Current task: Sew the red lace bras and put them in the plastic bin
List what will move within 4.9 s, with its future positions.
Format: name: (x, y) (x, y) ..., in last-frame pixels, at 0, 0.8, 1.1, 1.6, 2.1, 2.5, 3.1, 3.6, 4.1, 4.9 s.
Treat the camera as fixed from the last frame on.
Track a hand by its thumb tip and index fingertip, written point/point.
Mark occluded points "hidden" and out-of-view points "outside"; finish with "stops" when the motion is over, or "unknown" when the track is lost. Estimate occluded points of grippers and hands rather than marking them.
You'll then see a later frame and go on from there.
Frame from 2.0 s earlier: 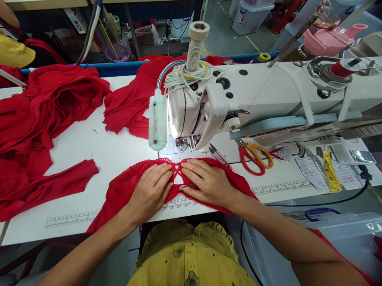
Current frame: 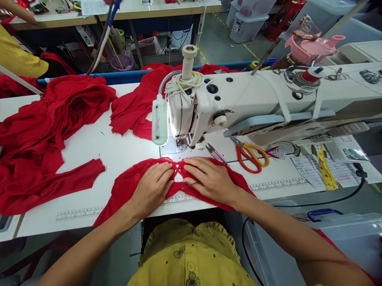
red lace bra: (178, 175) (178, 181) (178, 181) (179, 182) (142, 229) (150, 222) (155, 222) (154, 215) (88, 181) (124, 160)
left hand: (171, 179)/(177, 171) (165, 166)/(165, 156) (166, 166)/(165, 156) (172, 172)/(169, 167) (154, 177)/(146, 178) (161, 182)/(156, 181) (159, 187)/(160, 187) (152, 184)/(156, 185) (134, 183)/(147, 179) (162, 169)/(174, 163)
right hand: (186, 179)/(183, 167) (226, 148)/(219, 138) (201, 161)/(195, 155) (194, 168)/(196, 167) (149, 218)/(143, 210) (154, 190)/(145, 188) (161, 189)/(165, 187) (161, 185)/(164, 188) (145, 169)/(142, 173) (188, 153)/(179, 148)

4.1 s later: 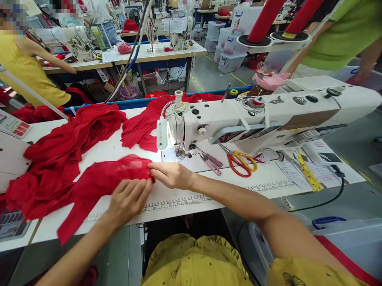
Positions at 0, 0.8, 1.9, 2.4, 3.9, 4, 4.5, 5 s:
red lace bra: (109, 178) (133, 167) (136, 160) (135, 158) (135, 158) (135, 158) stops
left hand: (143, 182)/(153, 178) (164, 174)/(174, 170) (173, 164)/(177, 164) (175, 162)/(177, 162) (169, 161)/(176, 158) (169, 161)/(176, 158) (170, 157)/(175, 157) (172, 156)/(175, 155)
right hand: (151, 171)/(148, 175) (186, 160)/(178, 157) (190, 164)/(178, 158) (190, 164)/(179, 158) (191, 161)/(194, 171) (191, 161)/(194, 171) (195, 152)/(190, 155) (190, 155)/(189, 159)

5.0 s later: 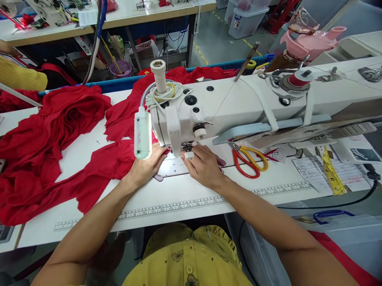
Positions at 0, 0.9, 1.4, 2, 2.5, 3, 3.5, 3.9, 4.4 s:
red lace bra: (112, 162) (140, 199) (168, 198) (172, 191) stops
left hand: (164, 155)/(168, 153) (139, 201)/(138, 183) (135, 175)/(133, 164) (177, 202)/(177, 184) (177, 201)/(178, 184) (177, 199)/(174, 179) (178, 199)/(174, 179) (173, 196)/(171, 180) (158, 188)/(158, 176)
right hand: (186, 155)/(184, 159) (149, 209)/(148, 206) (209, 170)/(200, 161) (180, 185)/(171, 182) (178, 181)/(168, 177) (178, 189)/(172, 181) (183, 176)/(178, 174) (182, 172)/(178, 168) (182, 171)/(178, 166)

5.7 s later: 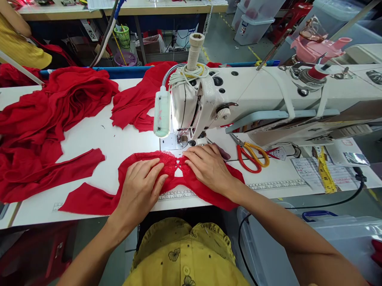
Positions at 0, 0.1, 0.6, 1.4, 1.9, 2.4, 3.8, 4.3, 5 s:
red lace bra: (178, 177) (178, 177) (178, 177) (178, 176) (148, 204) (153, 201) (123, 143) (127, 139) (127, 138)
left hand: (163, 175)/(166, 164) (163, 175)/(165, 164) (171, 166)/(174, 156) (175, 160)/(172, 165) (152, 164)/(157, 164) (155, 173)/(160, 172) (161, 159)/(170, 157) (175, 147)/(177, 149) (176, 149)/(177, 149)
right hand: (188, 160)/(184, 156) (189, 160)/(183, 156) (189, 159)/(184, 159) (190, 164)/(192, 167) (168, 176)/(161, 168) (171, 172)/(166, 170) (185, 159)/(172, 157) (195, 153)/(179, 145) (195, 153)/(179, 145)

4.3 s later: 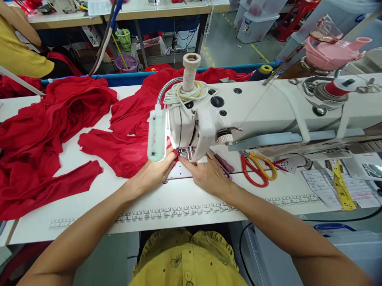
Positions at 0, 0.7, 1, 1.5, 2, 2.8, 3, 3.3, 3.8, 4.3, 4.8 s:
red lace bra: (124, 153) (123, 152) (123, 153) (123, 153) (123, 152) (121, 150) (122, 151) (120, 153) (104, 178) (109, 193) (105, 195)
scissors with red and yellow handles: (256, 167) (256, 167) (256, 167) (256, 167) (256, 167) (256, 167) (256, 167) (256, 167) (256, 167) (256, 167) (200, 205)
left hand: (174, 161)/(177, 162) (175, 162)/(176, 161) (169, 164)/(178, 158) (171, 161)/(177, 156) (167, 160)/(176, 157) (167, 157)/(173, 159) (169, 158)/(174, 158) (169, 157)/(170, 157) (145, 176)/(150, 166) (163, 189)/(162, 191) (162, 193)/(160, 194)
right hand: (195, 166)/(179, 157) (196, 165)/(179, 157) (197, 166)/(180, 158) (196, 166)/(188, 168) (198, 168)/(195, 175) (205, 155)/(198, 160) (202, 156)/(196, 161) (193, 159)/(194, 167) (246, 168)/(240, 163) (261, 172)/(259, 168) (190, 207)/(201, 196)

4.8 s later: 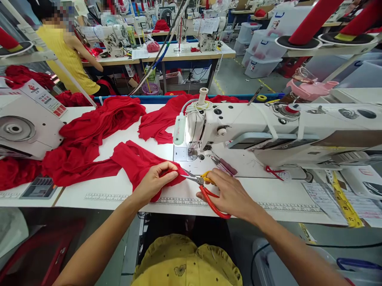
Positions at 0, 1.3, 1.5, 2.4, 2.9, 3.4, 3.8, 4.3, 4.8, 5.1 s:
scissors with red and yellow handles: (206, 188) (202, 189) (202, 179) (181, 176) (185, 178) (188, 183) (190, 186) (194, 188) (271, 180) (282, 182)
left hand: (179, 171)/(176, 175) (180, 175)/(178, 178) (177, 175)/(174, 172) (163, 179)/(159, 177) (164, 173)/(165, 175) (165, 171)/(167, 174) (168, 171)/(170, 175) (172, 171)/(173, 175) (163, 167)/(164, 166) (169, 166)/(167, 166)
right hand: (198, 192)/(208, 185) (192, 192)/(213, 193) (189, 184)/(205, 185) (164, 182)/(172, 176) (176, 183)/(188, 179) (180, 191)/(193, 184) (182, 191)/(200, 191) (184, 192)/(201, 194) (266, 183)/(277, 186) (236, 190)/(233, 188)

